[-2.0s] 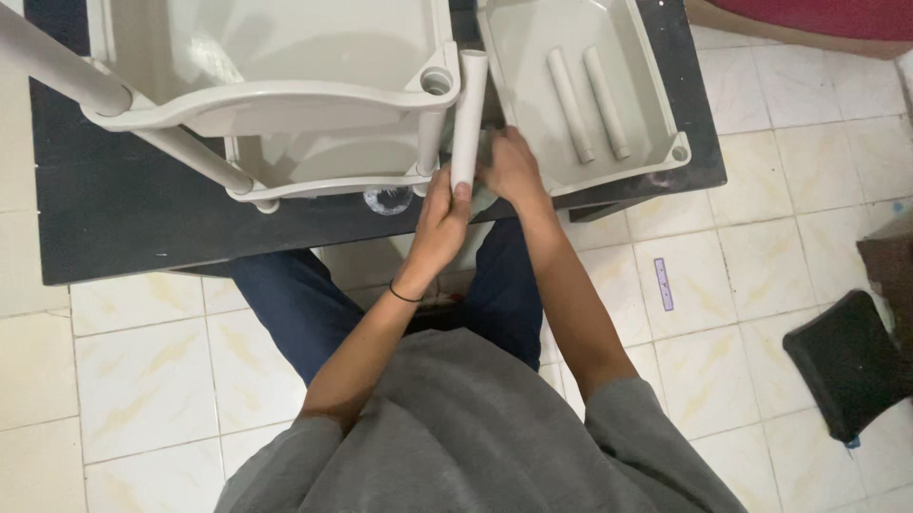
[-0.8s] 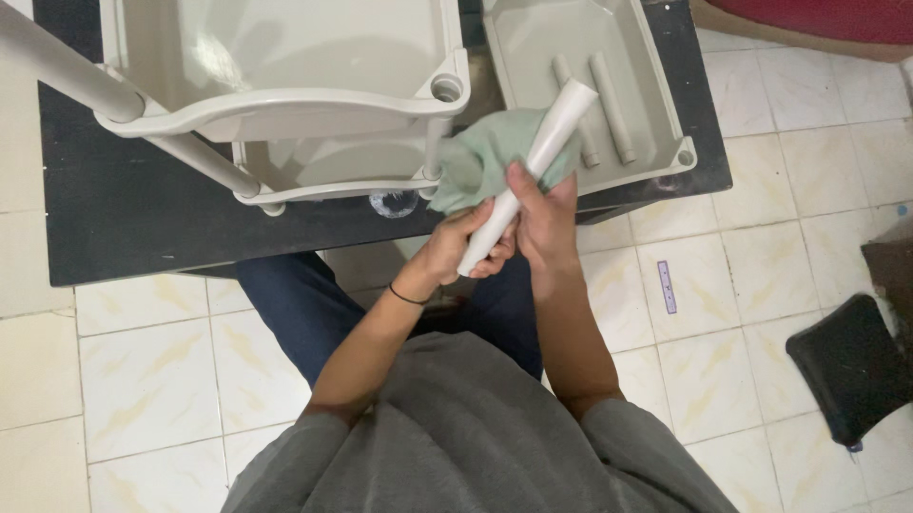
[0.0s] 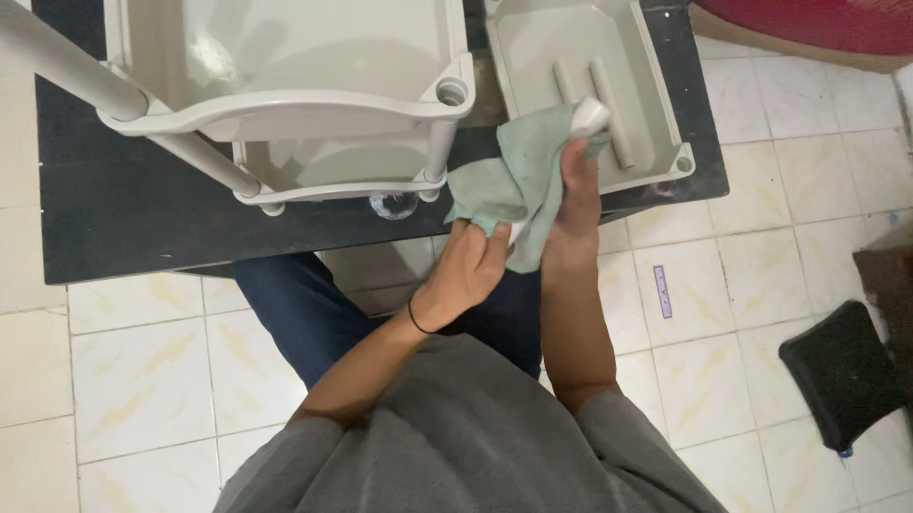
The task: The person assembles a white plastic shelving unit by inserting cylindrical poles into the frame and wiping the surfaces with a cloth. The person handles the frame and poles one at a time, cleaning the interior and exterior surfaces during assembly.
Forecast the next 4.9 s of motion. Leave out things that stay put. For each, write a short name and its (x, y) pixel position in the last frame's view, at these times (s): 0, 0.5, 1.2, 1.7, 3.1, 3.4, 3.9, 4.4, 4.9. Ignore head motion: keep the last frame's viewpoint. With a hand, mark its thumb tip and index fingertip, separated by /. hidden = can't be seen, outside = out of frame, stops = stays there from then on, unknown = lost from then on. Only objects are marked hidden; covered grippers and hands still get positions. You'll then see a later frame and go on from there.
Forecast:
white plastic pole: (553, 177) (540, 201) (466, 195) (449, 196) (469, 277) (519, 215) (496, 194) (483, 211) (472, 265)
light green cloth: (525, 178) (510, 201) (511, 229) (460, 264) (469, 312) (499, 232) (526, 204) (522, 226) (494, 224)
left hand: (490, 215)/(505, 243) (494, 241)/(500, 250) (476, 155)/(475, 176) (444, 97)/(433, 159) (478, 266)/(458, 285) (465, 231)/(452, 202) (484, 240)/(483, 186) (473, 243)/(473, 192) (481, 291)/(508, 250)
right hand: (579, 143)/(541, 125) (549, 188)/(533, 160) (447, 226)/(465, 208) (448, 266)/(437, 234) (461, 324)/(453, 297) (476, 227)/(483, 211) (512, 221)/(501, 175) (555, 206)/(525, 153) (533, 244)/(511, 218)

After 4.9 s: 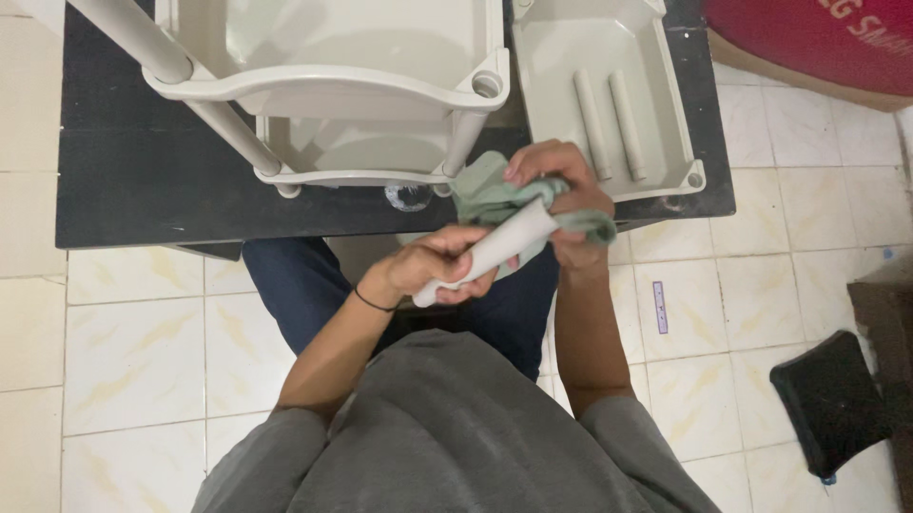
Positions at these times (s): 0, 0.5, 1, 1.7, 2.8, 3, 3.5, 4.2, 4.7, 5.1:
white plastic shelving unit: (332, 74) (332, 74) (332, 74) (332, 74) (324, 16) (329, 27) (328, 6) (319, 30) (254, 76) (353, 22)
white plastic pole: (485, 252) (455, 190) (468, 219) (451, 169) outside (522, 5) (541, 28) (526, 25) (518, 33) (530, 22)
light green cloth: (521, 204) (595, 181) (539, 258) (490, 195) stops
left hand: (493, 278)/(522, 239) (456, 202)/(470, 158) (489, 240)/(493, 191) (451, 189)/(471, 164) (491, 145)/(477, 150) (486, 170)/(466, 168) (490, 148)/(484, 125) (490, 168)/(481, 163) (486, 170)/(480, 162) (481, 182)/(475, 170)
right hand: (558, 226)/(534, 203) (663, 174)/(644, 123) (541, 162)/(544, 197) (514, 132)/(527, 116) outside (485, 52)/(499, 61) (484, 26)/(519, 58) (480, 78)/(518, 90) (453, 41)/(486, 81) (464, 32)/(492, 53)

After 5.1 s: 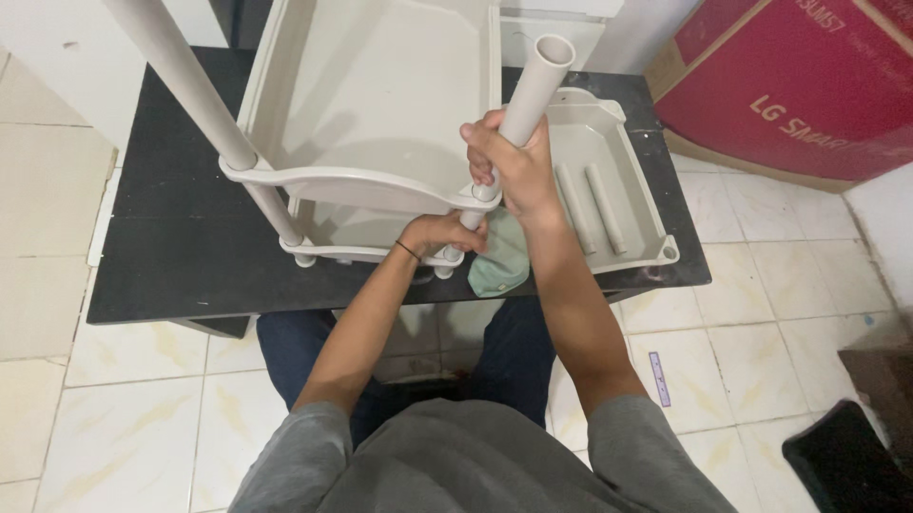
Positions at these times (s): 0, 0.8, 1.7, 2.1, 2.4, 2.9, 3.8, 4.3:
white plastic shelving unit: (374, 121) (360, 127) (318, 112) (363, 130) (357, 131) (346, 141) stops
white plastic pole: (518, 121) (517, 136) (380, 130) (160, 114) (126, 107) (129, 123) stops
white plastic pole: (575, 209) (575, 209) (575, 209) (575, 209) (575, 209) (575, 209) (571, 180) (535, 216)
left hand: (483, 247)/(477, 236) (486, 221)/(483, 209) (402, 227)/(391, 215) (264, 192)/(260, 198) (232, 177)/(213, 175) (232, 212)/(190, 204) (528, 253)/(534, 239) (547, 226)/(548, 217)
right hand: (466, 128)/(489, 143) (472, 164)/(476, 159) (464, 103)/(447, 89) (426, 183)/(428, 161) (402, 201)/(402, 173) (458, 223)/(451, 219) (569, 225)/(561, 211) (528, 282)/(527, 275)

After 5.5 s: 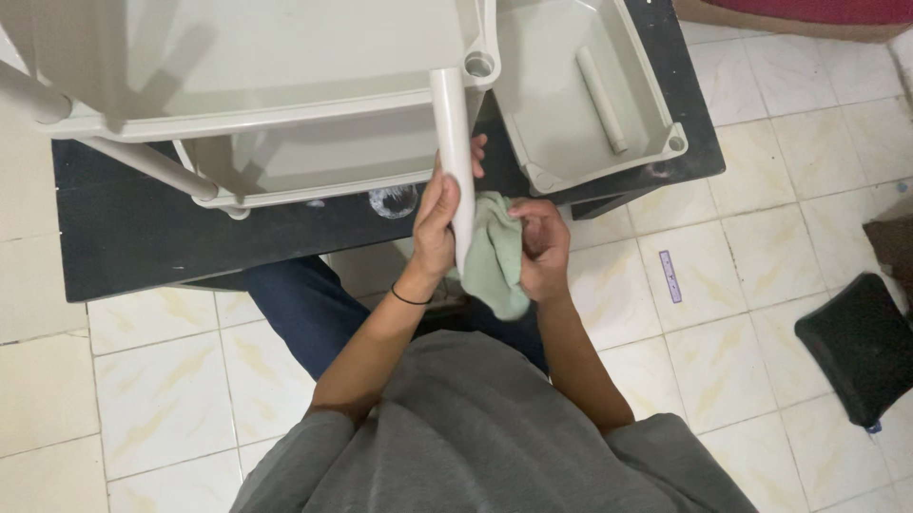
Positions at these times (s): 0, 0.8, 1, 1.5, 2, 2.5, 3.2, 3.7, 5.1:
white plastic pole: (455, 168) (458, 198) (468, 247) (464, 198) (405, 175) (444, 229) (474, 241) (450, 217) (470, 216)
light green cloth: (494, 256) (484, 310) (495, 352) (469, 303) (495, 233) (480, 232) (451, 274) (470, 247) (469, 278)
left hand: (449, 180)/(483, 163) (480, 211)/(513, 157) (455, 247)/(497, 259) (505, 172)/(494, 197) (439, 136)/(436, 152) (494, 210)/(496, 179) (526, 245)/(513, 216) (510, 237)/(500, 193) (501, 206)/(485, 209)
right hand: (500, 243)/(501, 216) (488, 291)/(466, 241) (520, 321)/(464, 333) (463, 268)/(470, 247) (535, 211)/(520, 170) (524, 209)/(527, 189) (520, 217)/(528, 184) (533, 236)/(528, 246) (474, 251)/(464, 224)

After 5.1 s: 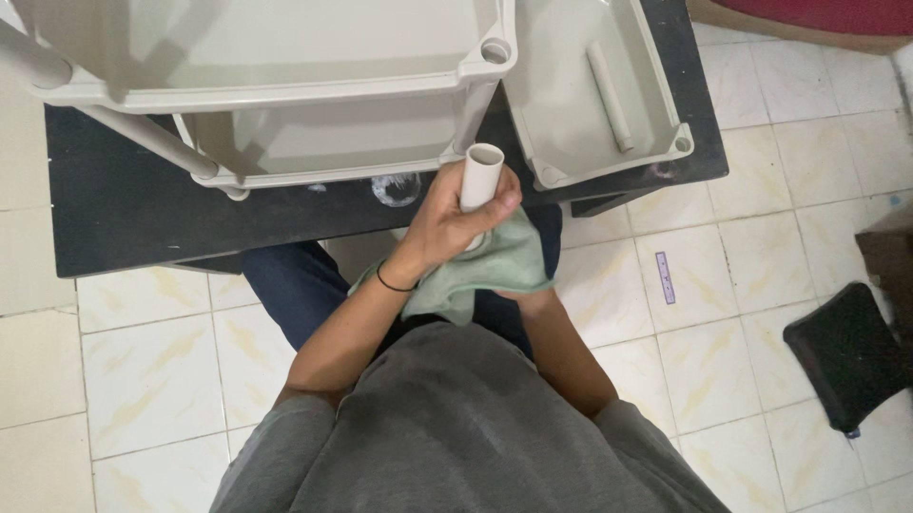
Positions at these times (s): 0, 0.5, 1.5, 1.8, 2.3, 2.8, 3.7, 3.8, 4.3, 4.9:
white plastic pole: (478, 207) (519, 192) (548, 207) (541, 224) (493, 197) (487, 232) (497, 203) (504, 196) (506, 215) (510, 246)
light green cloth: (485, 268) (488, 239) (529, 197) (501, 234) (475, 205) (462, 264) (480, 215) (460, 227) (509, 219) (470, 264)
left hand: (512, 198)/(495, 201) (492, 184)/(461, 182) (497, 247)/(487, 227) (496, 274)/(497, 253) (466, 239)/(455, 222) (482, 279)/(486, 259) (471, 270)/(472, 231) (470, 261)/(466, 221) (465, 287)/(474, 255) (446, 246)/(468, 233)
right hand: (479, 243)/(469, 215) (509, 214)/(492, 188) (564, 192)/(549, 169) (531, 218)/(518, 196) (498, 164)/(491, 151) (470, 217)/(473, 188) (508, 182)/(507, 155) (484, 193)/(483, 171) (543, 169)/(540, 142) (490, 223)/(484, 197)

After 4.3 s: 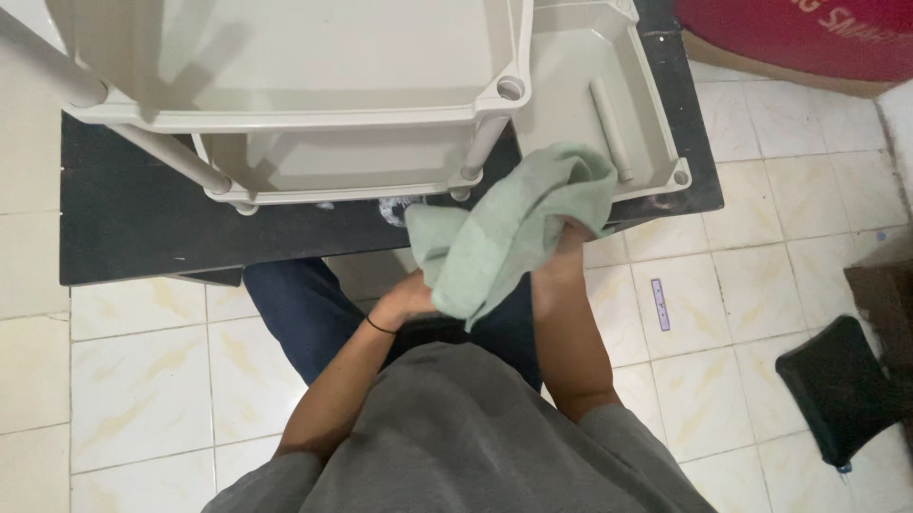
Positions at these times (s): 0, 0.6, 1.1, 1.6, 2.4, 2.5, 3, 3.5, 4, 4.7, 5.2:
white plastic shelving unit: (302, 83) (302, 83) (302, 83) (302, 83) (302, 83) (302, 83) (302, 83) (296, 0) outside (281, 85) (273, 82)
white plastic pole: (46, 60) (46, 60) (46, 60) (46, 60) (46, 60) (46, 60) (46, 60) (54, 101) (75, 134) (43, 179) (32, 145)
white plastic pole: (506, 228) (510, 258) (521, 231) (522, 240) (495, 139) (539, 136) (565, 22) (565, 57) (575, 129) (574, 154) (553, 105)
light green cloth: (511, 231) (471, 273) (483, 243) (498, 258) (500, 216) stops
left hand: (464, 297)/(473, 266) (448, 255)/(469, 245) (480, 280)/(474, 240) (471, 311)/(467, 305) (503, 219)/(490, 227) (522, 214)/(510, 218) (502, 119)/(478, 74) (506, 141)/(482, 116) (463, 201)/(459, 186) (511, 180)/(512, 156) (497, 187)/(498, 179)
right hand: (545, 184)/(543, 159) (493, 234)/(487, 209) (500, 222)/(496, 196) (528, 226)/(519, 199) (531, 138)/(527, 141) (524, 145)/(510, 138) outside (504, 86)/(527, 101) (503, 139)/(543, 148) (505, 120)/(523, 158) (489, 145)/(524, 152)

